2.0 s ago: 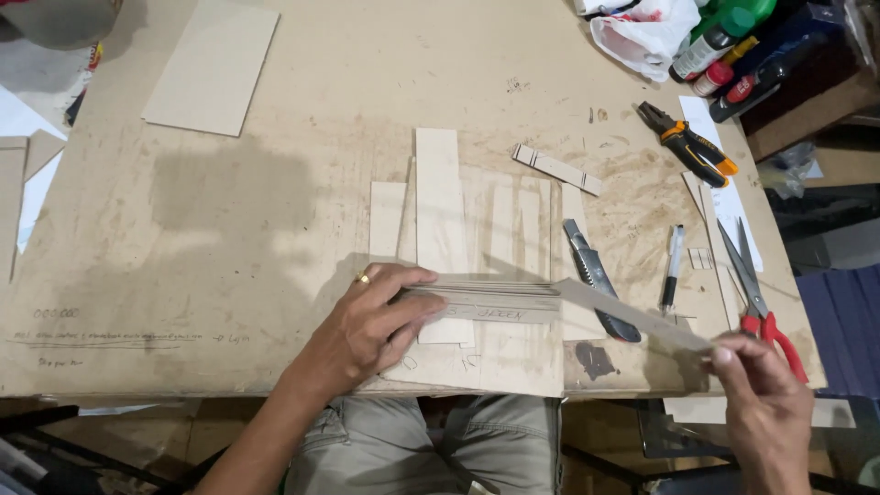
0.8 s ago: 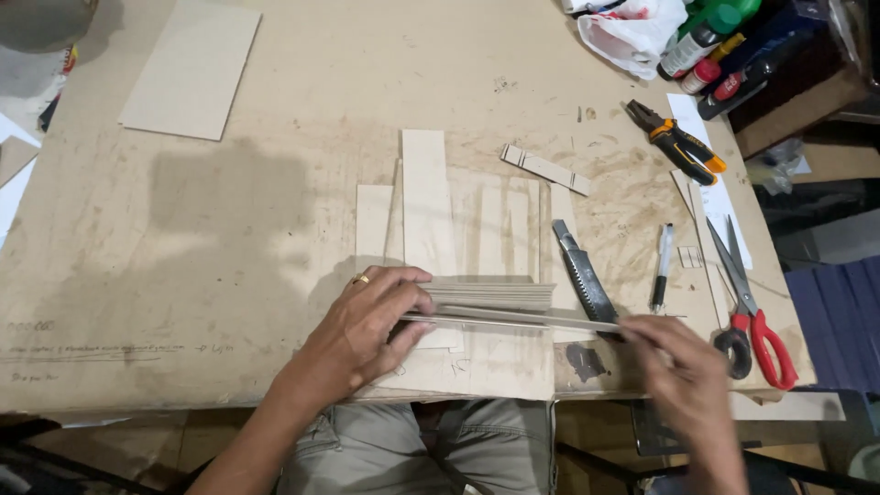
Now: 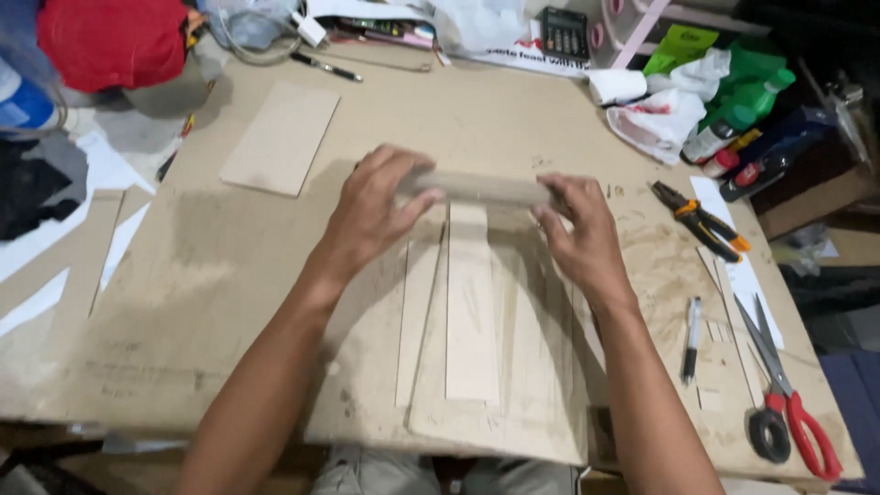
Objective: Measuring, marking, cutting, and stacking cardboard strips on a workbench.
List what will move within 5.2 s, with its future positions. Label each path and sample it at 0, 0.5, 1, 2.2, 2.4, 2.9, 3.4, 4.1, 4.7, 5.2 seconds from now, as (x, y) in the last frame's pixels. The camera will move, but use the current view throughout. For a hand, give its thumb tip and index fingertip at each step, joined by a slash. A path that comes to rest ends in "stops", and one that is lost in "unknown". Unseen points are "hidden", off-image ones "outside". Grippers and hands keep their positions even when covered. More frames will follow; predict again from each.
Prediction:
stack of cardboard strips: (484, 188) (479, 158) (483, 152) (487, 128) (490, 128) (459, 117) (446, 116) (476, 127) (526, 77) (533, 80)
left hand: (436, 201)/(434, 168) (441, 169)/(442, 127) (441, 161)/(450, 140) (453, 150)/(438, 123) (459, 147)/(436, 122) (428, 86)/(410, 88) (420, 86)/(419, 95) (437, 135)/(426, 124) (492, 77)/(476, 75) (483, 88)/(501, 68)
right hand: (539, 211)/(542, 179) (518, 185)/(536, 140) (525, 172)/(522, 150) (557, 159)/(555, 135) (562, 159)/(560, 133) (516, 170)/(520, 148) (505, 173)/(506, 148) (545, 157)/(563, 140) (550, 166)/(562, 146) (555, 161)/(565, 147)

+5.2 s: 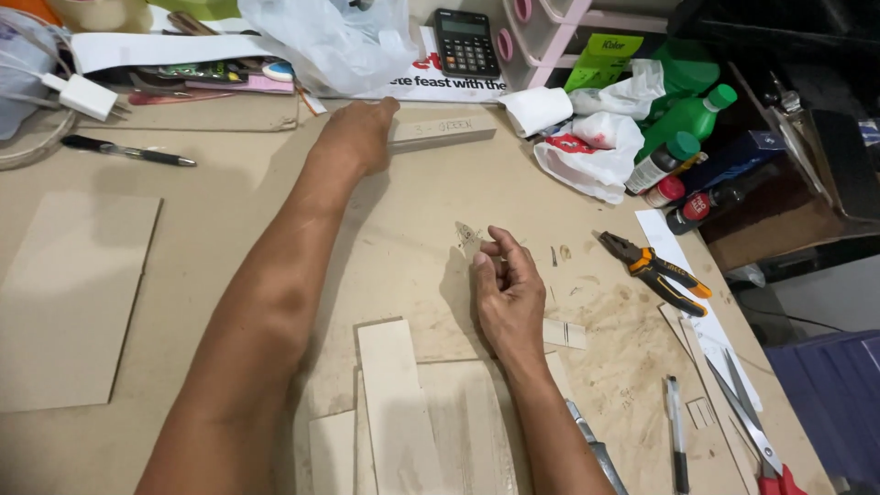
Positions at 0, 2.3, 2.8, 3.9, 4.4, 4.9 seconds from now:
wide cardboard strip: (399, 419) (399, 419) (399, 419) (302, 479) outside outside
utility knife: (597, 450) (597, 450) (597, 450) (636, 473) (650, 493) (650, 493)
left hand: (370, 145)/(389, 111) outside outside outside outside outside

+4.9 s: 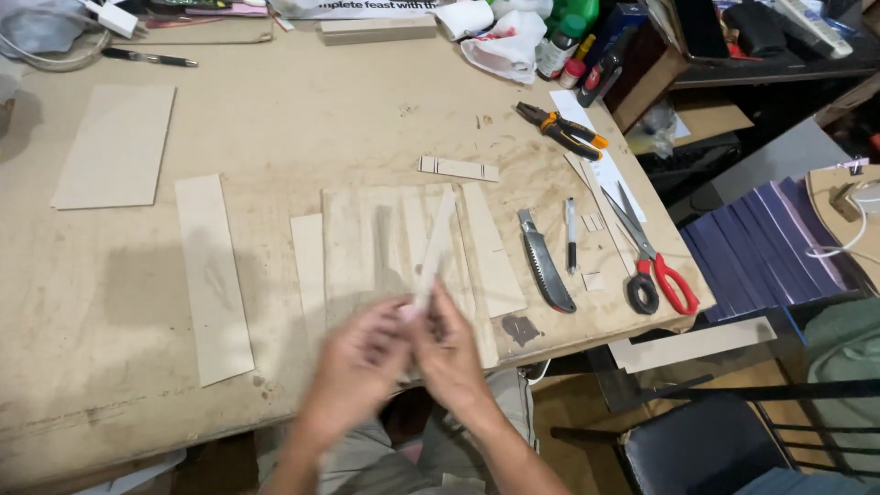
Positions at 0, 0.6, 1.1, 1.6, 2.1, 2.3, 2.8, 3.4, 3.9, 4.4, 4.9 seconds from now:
thin cardboard offcut: (435, 252) (628, 230) (628, 230) (628, 230) (628, 230) (628, 230) (628, 230) (628, 230) (628, 230) (628, 230) hidden
stained square cutting board: (399, 268) (399, 268) (406, 281) (359, 281) (429, 272) (428, 273) (415, 275) (406, 269) stops
rectangular cardboard sheet: (117, 146) (117, 146) (117, 146) (117, 146) (117, 146) (118, 141) (103, 130) (245, 285) (383, 394) (416, 311) (423, 323)
left hand: (402, 344)/(403, 298) (321, 355)/(297, 317) (335, 370)/(307, 324) (282, 368)/(266, 334) (166, 194)/(51, 169) (148, 192)/(55, 170) (62, 173)/(75, 190) (192, 331)/(176, 302) (300, 388)/(290, 372) (337, 346)/(332, 329) (297, 360)/(262, 322)
right hand: (409, 314)/(419, 273) (546, 278)/(552, 259) (475, 326)/(492, 287) (442, 342)/(461, 281) (503, 308)/(517, 268) (501, 306)/(514, 271) (490, 310)/(507, 274) (502, 363)/(500, 338) (484, 393)/(474, 343) (479, 317)/(484, 308) (483, 296)/(485, 276)

